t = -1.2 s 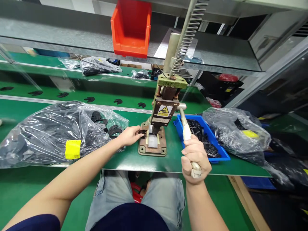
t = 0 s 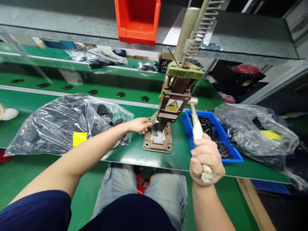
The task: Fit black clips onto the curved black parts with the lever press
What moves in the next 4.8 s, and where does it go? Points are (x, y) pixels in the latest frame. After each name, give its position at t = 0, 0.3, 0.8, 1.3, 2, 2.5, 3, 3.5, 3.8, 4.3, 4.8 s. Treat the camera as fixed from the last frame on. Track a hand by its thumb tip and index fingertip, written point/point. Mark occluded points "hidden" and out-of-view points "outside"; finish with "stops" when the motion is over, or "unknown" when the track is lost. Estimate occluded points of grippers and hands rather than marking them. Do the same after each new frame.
tape-wrapped press lever: (199, 136) (198, 135) (198, 137) (198, 136) (198, 137) (198, 137) (198, 136) (198, 136) (198, 135) (253, 94) (254, 105)
curved black part: (155, 129) (155, 129) (155, 129) (155, 129) (155, 129) (155, 129) (155, 129) (155, 129) (155, 129) (154, 128) (150, 153)
curved black part: hidden (124, 139) (134, 132) (140, 130) (141, 130) (143, 131) (147, 129) (153, 128) (152, 128) (150, 130) (151, 146)
left hand: (151, 127)/(148, 128) (122, 143)/(124, 139) (136, 134)/(133, 133) (141, 131)/(137, 126) (142, 129)/(139, 131) (147, 128)/(141, 130) (151, 127)/(147, 128) (155, 129)/(150, 129) (156, 130)/(148, 128) (156, 129)/(148, 130) (155, 147)/(147, 148)
right hand: (191, 156)/(193, 162) (191, 156)/(193, 161) (192, 157)/(193, 162) (192, 157)/(193, 162) (192, 158)/(193, 162) (193, 158)/(193, 162) (193, 157)/(194, 162) (193, 158)/(193, 162) (193, 157)/(194, 162) (252, 110)/(280, 77) (154, 151)/(155, 148)

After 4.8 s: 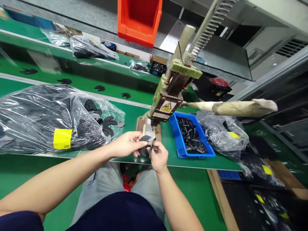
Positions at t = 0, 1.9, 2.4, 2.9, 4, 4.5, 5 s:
small black clip: hidden hidden hidden hidden (195, 140) (151, 153) (149, 155)
left hand: (150, 143)/(142, 145) (135, 151)/(132, 155) (136, 152)/(132, 156) (137, 154)/(133, 156) (138, 156)/(133, 156) (147, 156)/(151, 153) (147, 158)/(150, 155)

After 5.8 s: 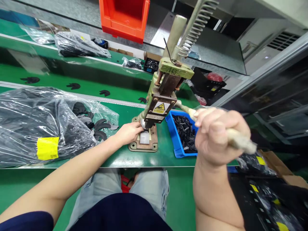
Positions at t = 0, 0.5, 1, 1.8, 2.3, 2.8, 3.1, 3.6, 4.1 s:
tape-wrapped press lever: (212, 126) (182, 135) stops
curved black part: hidden hidden (115, 124) (139, 128) (142, 128) (142, 129) stops
curved black part: hidden hidden hidden hidden hidden hidden hidden (108, 124) (132, 127)
left hand: (138, 131)/(144, 131) (126, 125)/(129, 123) (113, 125)/(114, 123) (142, 126)/(136, 128) (146, 131)/(144, 128) (146, 129)/(143, 129) (117, 113)/(117, 113) (105, 128)/(109, 123) (137, 126)/(132, 127)
right hand: (211, 123)/(213, 135) (176, 152)/(179, 159) (176, 152)/(180, 159) (177, 153)/(179, 160) (178, 153)/(180, 160) (177, 152)/(179, 160) stops

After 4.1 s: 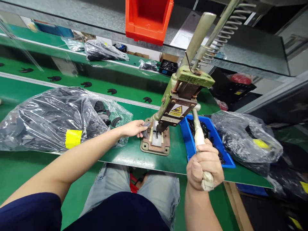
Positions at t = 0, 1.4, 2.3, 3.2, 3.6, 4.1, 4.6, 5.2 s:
tape-wrapped press lever: (200, 142) (201, 141) (271, 118) stops
curved black part: (157, 132) (157, 132) (156, 151) (155, 156) (152, 164) hidden hidden hidden
curved black part: (145, 128) (151, 130) (147, 148) (149, 154) (150, 156) hidden hidden hidden
small black clip: hidden hidden (153, 150) (154, 154) (156, 159) hidden hidden hidden
left hand: (150, 128)/(145, 129) (156, 132)/(152, 131) (155, 149)/(148, 149) (153, 151)/(143, 152) (156, 158)/(153, 158) (144, 166)/(140, 168) stops
right hand: (195, 159)/(196, 169) (197, 161)/(198, 169) (151, 150)/(151, 149) (153, 159)/(151, 158) (160, 164)/(156, 161) (199, 110)/(202, 110) (203, 129)/(206, 127) (211, 138)/(211, 137)

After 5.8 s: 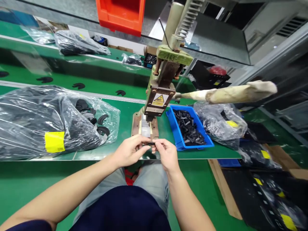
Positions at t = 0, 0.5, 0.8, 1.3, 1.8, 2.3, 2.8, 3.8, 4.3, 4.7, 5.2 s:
tape-wrapped press lever: (226, 94) (226, 94) (226, 94) (224, 94) (193, 123) (181, 123) stops
curved black part: hidden hidden hidden hidden hidden hidden (111, 114) (143, 123) (145, 123) stops
curved black part: hidden hidden hidden hidden hidden hidden hidden hidden hidden (106, 129) (125, 120)
small black clip: (149, 143) (145, 146) (145, 146) (141, 124) (145, 124) hidden hidden hidden hidden hidden hidden
left hand: (149, 147)/(152, 141) (145, 149)/(147, 146) (144, 150)/(147, 145) (137, 124)/(139, 124) (140, 125)/(145, 126) (113, 113)/(113, 111) (113, 117)/(110, 117) (148, 123)/(144, 123) (116, 119)/(116, 118) (106, 130)/(106, 124) (128, 121)/(123, 120)
right hand: (155, 142)/(152, 141) (152, 144)/(147, 144) (151, 144)/(147, 144) (220, 117)/(222, 96) (183, 135)/(192, 142) (175, 142)/(178, 149) stops

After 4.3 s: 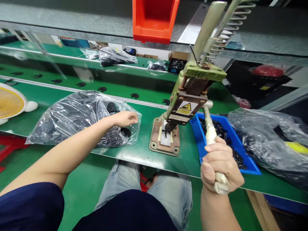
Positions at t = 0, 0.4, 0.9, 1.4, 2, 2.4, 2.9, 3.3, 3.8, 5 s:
tape-wrapped press lever: (212, 141) (212, 139) (212, 140) (212, 139) (214, 139) (297, 107) (298, 109) stops
curved black part: (166, 131) (166, 131) (166, 131) (166, 131) (166, 131) (161, 130) (168, 152) (162, 151) (164, 155) hidden
curved black part: hidden (128, 132) (146, 125) (160, 128) (160, 130) (155, 130) (159, 146) (155, 148) (159, 151) hidden
left hand: (137, 123)/(137, 122) (128, 133)/(128, 127) (148, 127)/(144, 126) (162, 130)/(159, 130) (165, 130)/(159, 131) (161, 128)/(153, 130) (166, 149)/(156, 148) (164, 149)/(154, 148) (163, 149)/(151, 150) (153, 162)/(149, 164)
right hand: (201, 160)/(208, 169) (201, 160)/(207, 169) (203, 160)/(207, 169) (204, 161)/(207, 169) (211, 161)/(211, 167) (228, 122)/(264, 105) (161, 149)/(162, 148) (163, 154)/(161, 151) (163, 157)/(160, 155) (213, 116)/(218, 114)

